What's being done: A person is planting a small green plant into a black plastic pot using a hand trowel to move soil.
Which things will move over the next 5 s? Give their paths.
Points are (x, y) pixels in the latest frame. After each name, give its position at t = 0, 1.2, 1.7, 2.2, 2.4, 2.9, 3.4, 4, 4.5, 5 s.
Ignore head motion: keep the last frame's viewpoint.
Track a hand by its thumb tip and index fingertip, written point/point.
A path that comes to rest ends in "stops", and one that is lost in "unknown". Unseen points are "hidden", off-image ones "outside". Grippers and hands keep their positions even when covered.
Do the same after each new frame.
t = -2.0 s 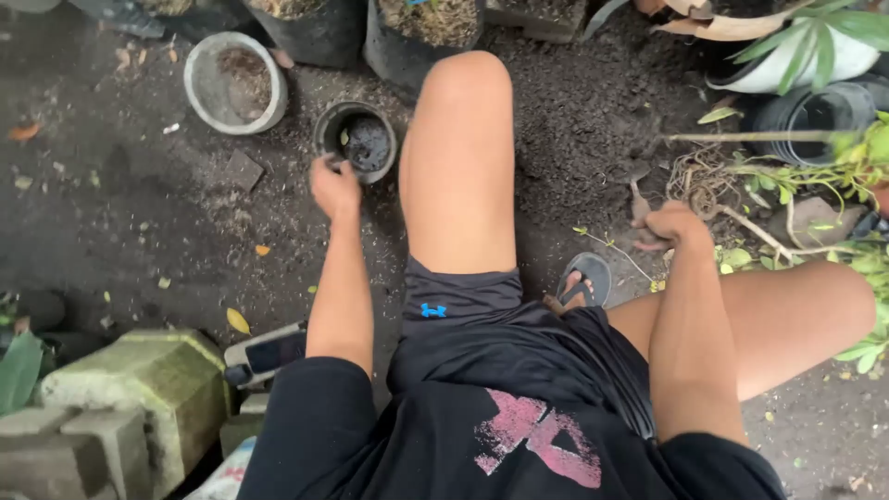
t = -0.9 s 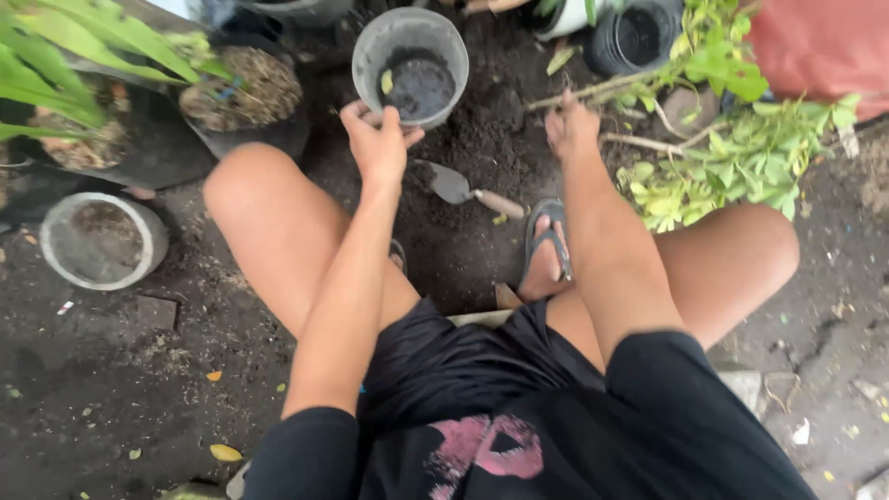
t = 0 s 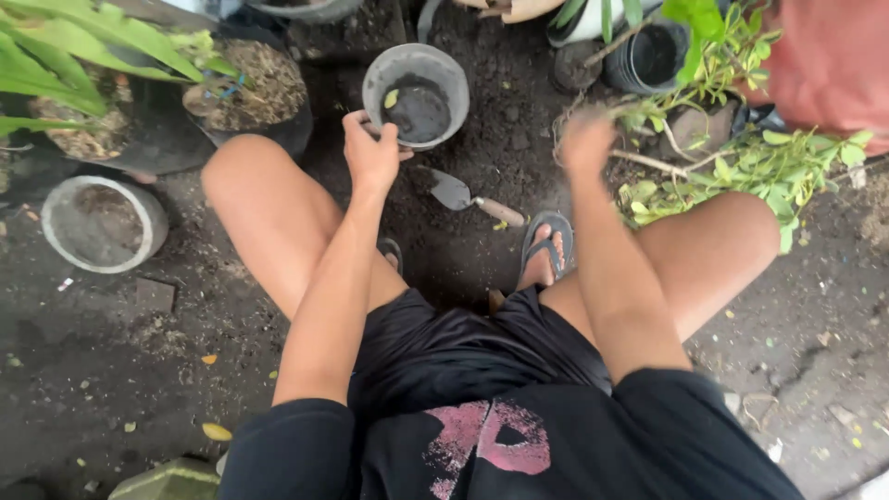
small grey-black plastic pot: (415, 96) hidden (408, 95) (409, 104) (403, 126) (411, 139) (442, 129) stops
hand trowel with wooden handle: (472, 200) (442, 237) (456, 217) (493, 205) (497, 205) (477, 202) (500, 203) (522, 208) (497, 163) (506, 209)
right hand: (576, 120)/(576, 129) (465, 249)/(468, 238) (484, 224)/(484, 215) (511, 222)/(528, 216) (512, 227)/(514, 215) (477, 220)/(487, 219) (495, 224)/(511, 214) (512, 235)/(523, 226) (496, 192)/(510, 178) (500, 231)/(512, 221)

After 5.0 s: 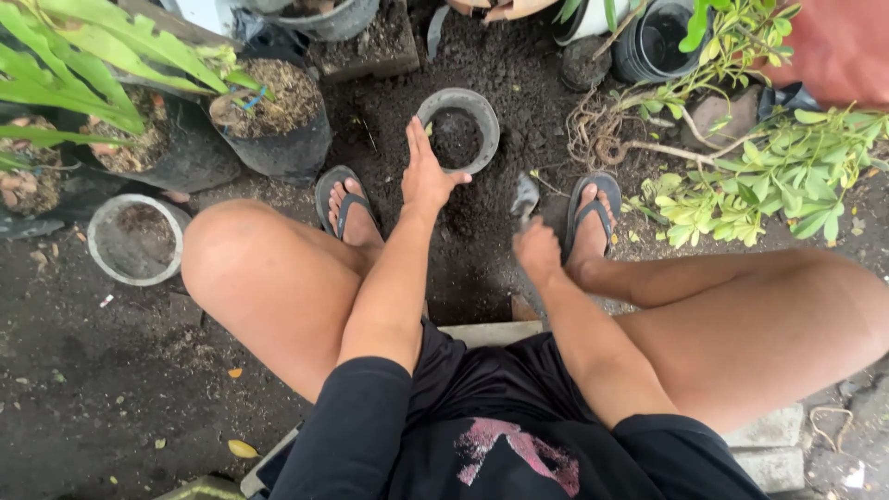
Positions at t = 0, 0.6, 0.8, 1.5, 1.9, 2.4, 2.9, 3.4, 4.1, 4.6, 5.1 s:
hand trowel with wooden handle: (525, 208) (534, 173) (514, 145) (502, 211) (531, 156) (491, 137) (479, 147) (527, 180) (524, 149) (492, 127) (476, 134)
right hand: (520, 234)/(533, 224) (529, 207)/(543, 200) (520, 183)/(531, 172) (501, 234)/(511, 236) (526, 192)/(542, 187) (503, 174)/(506, 149) (493, 175)/(492, 161) (520, 202)/(540, 190) (532, 176)/(540, 171) (504, 166)/(501, 150) (496, 162)/(494, 153)

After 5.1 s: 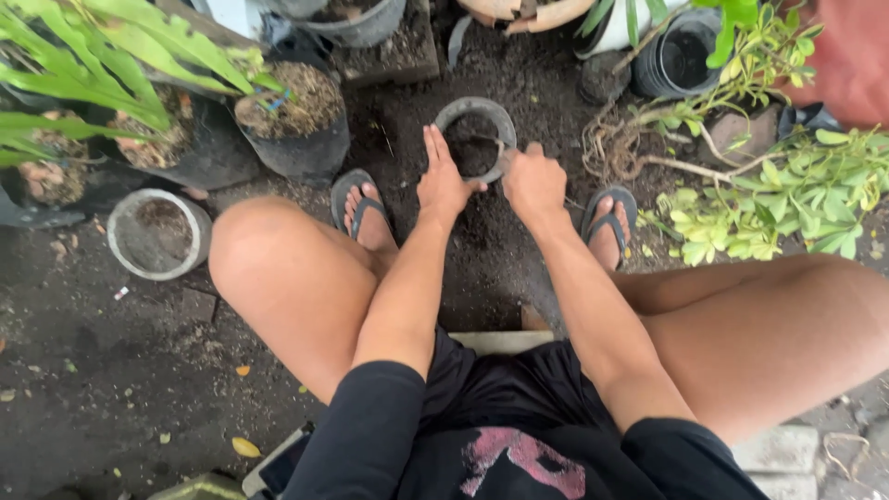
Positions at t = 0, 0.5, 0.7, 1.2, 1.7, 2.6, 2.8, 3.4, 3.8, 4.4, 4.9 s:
hand trowel with wooden handle: (497, 146) (498, 154) (499, 147) (497, 157) (502, 148) (495, 158) (493, 162) (496, 155) (571, 142) (537, 200) (544, 209)
right hand: (516, 175)/(515, 166) (525, 176)/(523, 171) (518, 177)/(516, 164) (513, 183)/(513, 173) (514, 181)/(512, 170) (505, 185)/(507, 170) (507, 183)/(513, 173) (505, 183)/(508, 174) (569, 166)/(586, 167) (540, 202)/(544, 212) (682, 177)/(678, 187)

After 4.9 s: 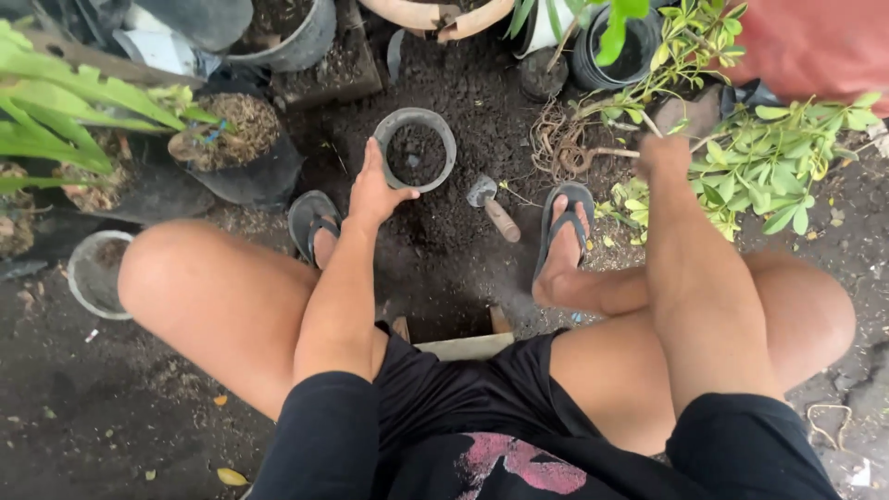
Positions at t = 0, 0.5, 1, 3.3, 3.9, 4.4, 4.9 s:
large grey plastic pot: hidden hidden hidden outside (210, 17) (213, 40) (213, 40)
dark plastic nursery pot: hidden hidden hidden (207, 8) (76, 35) outside hidden
left hand: (418, 192)/(370, 140) (418, 194)/(375, 144) (419, 197)/(372, 145) (180, 20)/(174, 13) (125, 20)/outside outside unknown
right hand: (626, 164)/(625, 174) (610, 156)/(604, 161) (607, 94)/(607, 82) outside (288, 47)/(278, 44) (297, 34)/(277, 6) (492, 142)/(513, 148)

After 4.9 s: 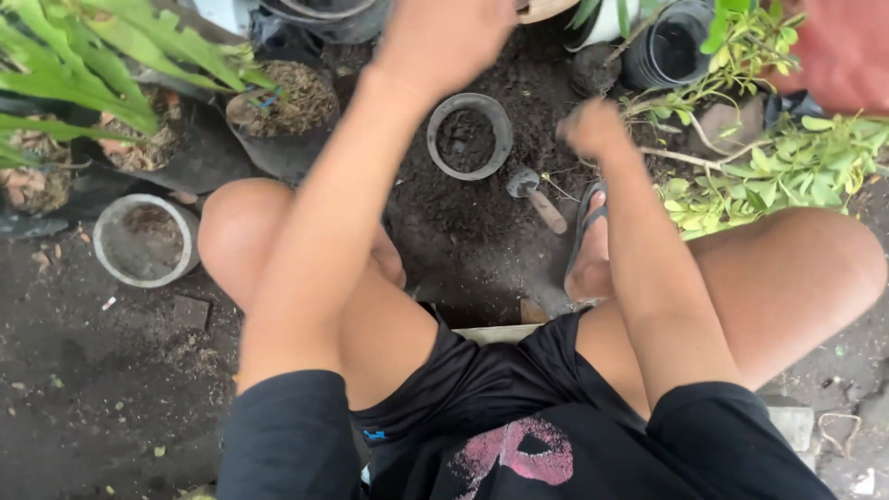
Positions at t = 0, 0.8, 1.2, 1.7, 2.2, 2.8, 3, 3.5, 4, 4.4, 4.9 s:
small grey-black plastic pot: (469, 136) (469, 136) (469, 136) (469, 136) (469, 128) (474, 154) (473, 188) (476, 154) (460, 136) (459, 138) (477, 134)
right hand: (552, 123)/(571, 131) (638, 168)/(627, 170) (629, 85)/(642, 76) (596, 71)/(602, 60) (513, 120)/(512, 106) (515, 155)/(513, 159) (516, 165)/(516, 178) (517, 159)/(521, 156) (519, 138)/(530, 134) (530, 199)/(541, 193) (627, 28)/(660, 3)

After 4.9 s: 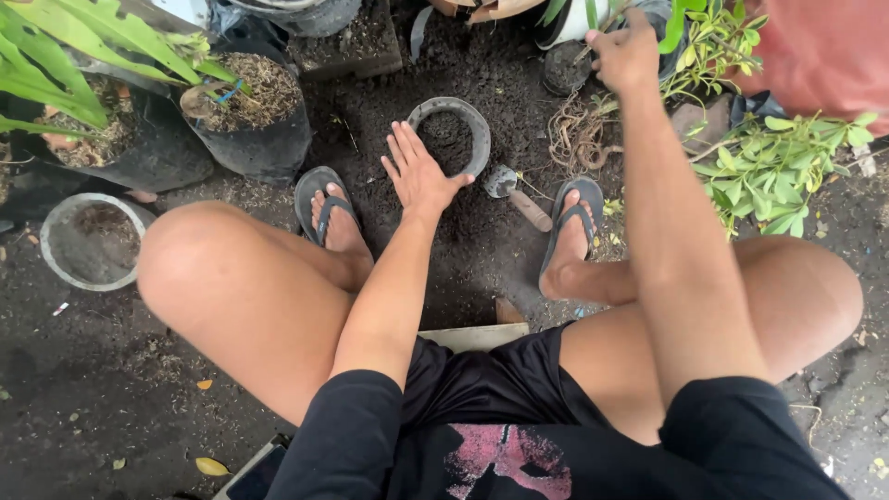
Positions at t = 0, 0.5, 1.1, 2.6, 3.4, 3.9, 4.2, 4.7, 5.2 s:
hand trowel with wooden handle: (518, 199) (518, 199) (518, 199) (518, 199) (507, 191) (506, 172) (484, 167) (515, 176) (512, 156)
small green plant with root ball: (607, 33) outside (566, 29) (483, 107) (475, 131) (465, 103) (460, 96) (457, 105) (462, 98)
left hand: (472, 178)/(402, 126) (403, 153)/(393, 147) (403, 164)/(396, 160) (410, 163)/(404, 149) (470, 139)/(477, 137) (450, 122)/(438, 132) (444, 128)/(444, 132) (442, 117)/(434, 138) (440, 108)/(435, 125)
right hand: (591, 38)/(622, 14) outside outside/(605, 13) (462, 145)/(472, 132) (512, 200)/(518, 211) (500, 195)/(510, 191) (475, 186)/(489, 182) (507, 197)/(517, 195) (509, 181)/(516, 179)

